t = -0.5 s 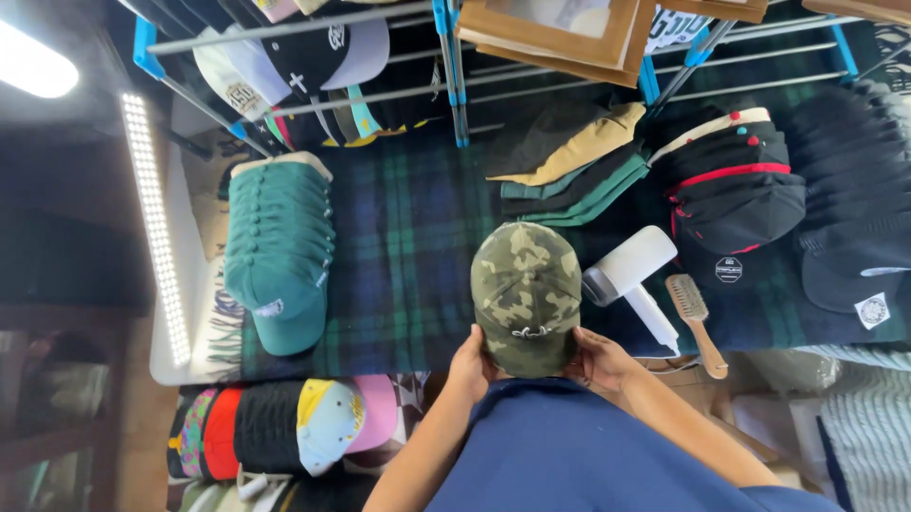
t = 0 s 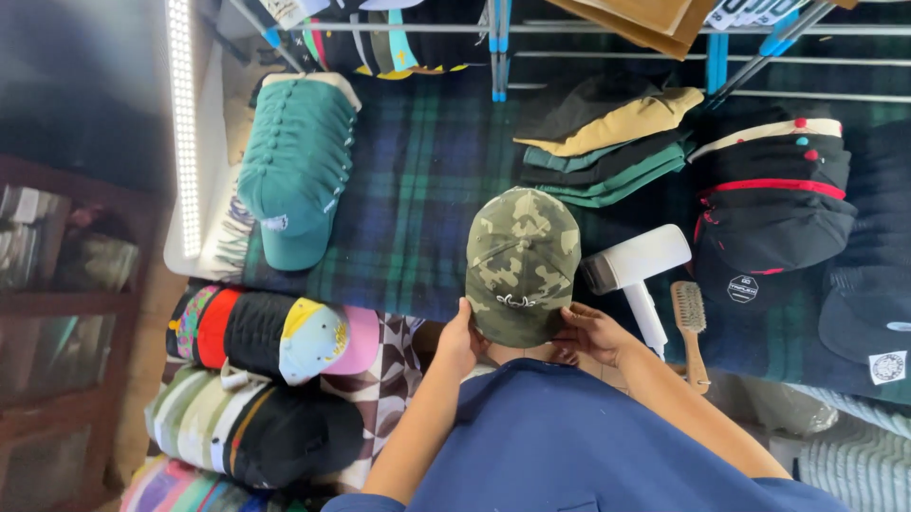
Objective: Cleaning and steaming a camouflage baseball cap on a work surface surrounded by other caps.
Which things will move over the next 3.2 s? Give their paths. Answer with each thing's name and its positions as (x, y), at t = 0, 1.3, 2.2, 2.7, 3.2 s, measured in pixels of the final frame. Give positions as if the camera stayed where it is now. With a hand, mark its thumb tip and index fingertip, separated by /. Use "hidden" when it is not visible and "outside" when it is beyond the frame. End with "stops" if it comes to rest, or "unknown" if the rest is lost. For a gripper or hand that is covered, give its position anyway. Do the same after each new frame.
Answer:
left hand: (465, 298)/(482, 301) (482, 191)/(503, 186) (466, 200)/(494, 188) (463, 209)/(485, 198) (456, 250)/(465, 244)
right hand: (561, 306)/(553, 308) (560, 202)/(546, 194) (569, 229)/(556, 203) (573, 231)/(564, 213) (576, 283)/(579, 270)

